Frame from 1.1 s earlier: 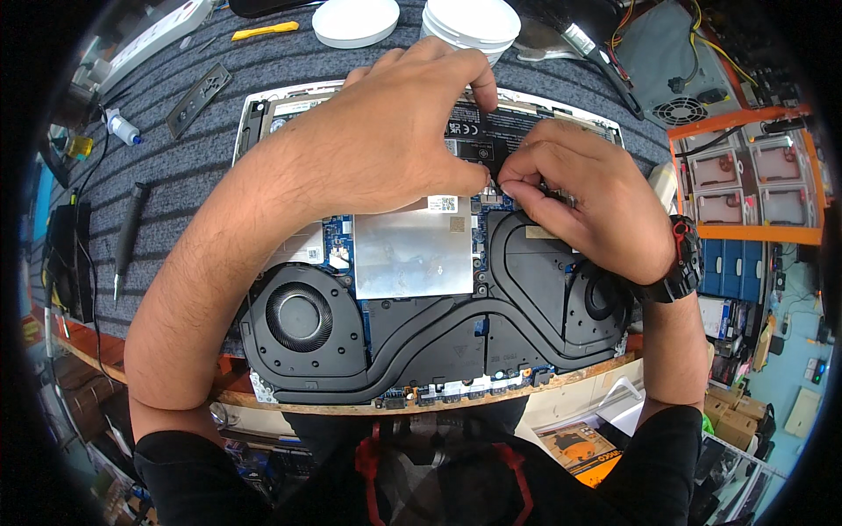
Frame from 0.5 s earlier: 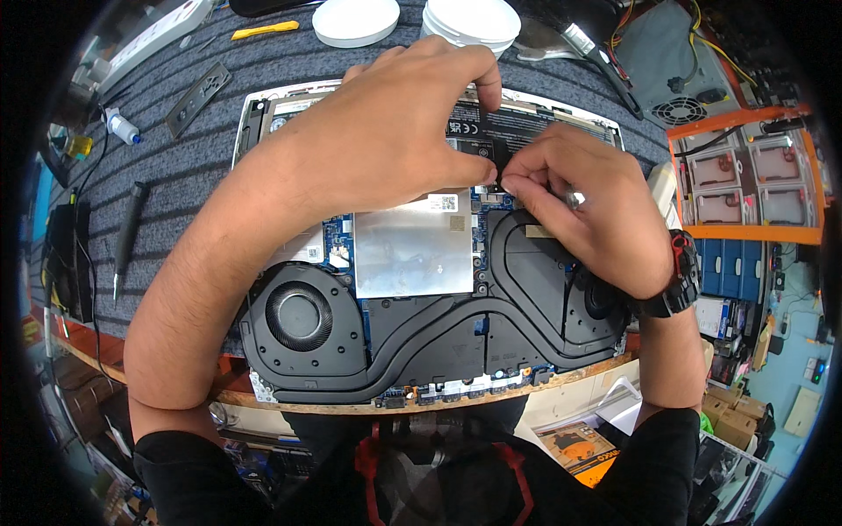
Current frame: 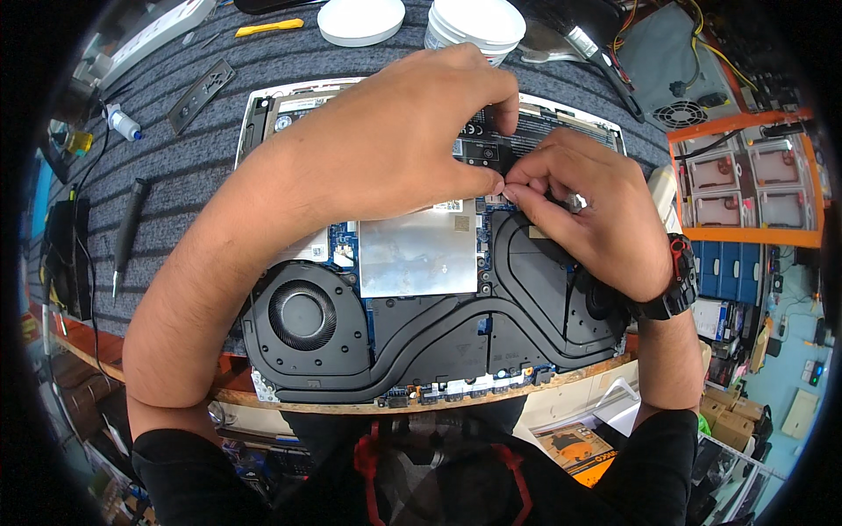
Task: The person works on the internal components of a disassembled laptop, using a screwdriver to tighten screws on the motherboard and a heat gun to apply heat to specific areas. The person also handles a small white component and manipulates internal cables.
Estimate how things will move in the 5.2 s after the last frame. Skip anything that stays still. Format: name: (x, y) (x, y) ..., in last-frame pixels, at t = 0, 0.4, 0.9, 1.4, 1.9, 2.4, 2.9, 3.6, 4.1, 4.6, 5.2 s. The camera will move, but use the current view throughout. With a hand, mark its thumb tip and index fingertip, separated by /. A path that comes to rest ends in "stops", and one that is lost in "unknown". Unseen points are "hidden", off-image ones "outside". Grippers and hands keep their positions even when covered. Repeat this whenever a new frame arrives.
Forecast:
black battery cable with connector: (505, 178) (501, 176) (505, 182) (498, 182) (496, 169) (497, 170) (495, 170) (492, 169) (485, 170) stops
small dark screwdriver with silver cap: (572, 200) (573, 196) (578, 204) (570, 201) (550, 196) (564, 202) (550, 197) (560, 203) hidden hidden (560, 199)
left hand: (473, 176)/(489, 124) (470, 169)/(486, 116) (479, 178)/(486, 155) (476, 167)/(482, 144) (471, 165)/(481, 134) (473, 163)/(479, 139) (471, 160)/(477, 134) (473, 161)/(472, 134) (452, 165)/(467, 136) (448, 160)/(463, 124) (449, 160)/(462, 129)
right hand: (521, 200)/(524, 181) (520, 194)/(518, 179) (536, 205)/(530, 187) (521, 198)/(525, 183) (510, 182)/(521, 168) (517, 190)/(527, 180) (510, 184)/(519, 170) (519, 204)/(520, 172) (522, 197)/(518, 170) (521, 192)/(517, 176) (507, 194)/(510, 180)

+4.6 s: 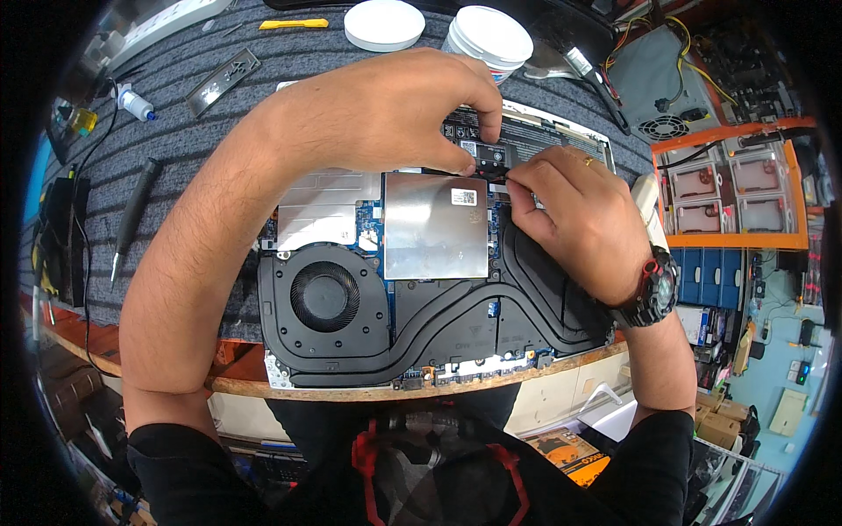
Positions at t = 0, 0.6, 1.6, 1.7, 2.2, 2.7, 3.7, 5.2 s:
black battery cable with connector: (493, 172) (490, 170) (489, 173) (488, 173) (487, 169) (491, 170) (508, 184) hidden
left hand: (461, 161)/(475, 130) (461, 161)/(474, 134) (465, 162)/(475, 134) (462, 161)/(471, 133) (463, 160)/(474, 135) (467, 163)/(473, 133) (480, 176)/(487, 133) (474, 138)/(468, 120)

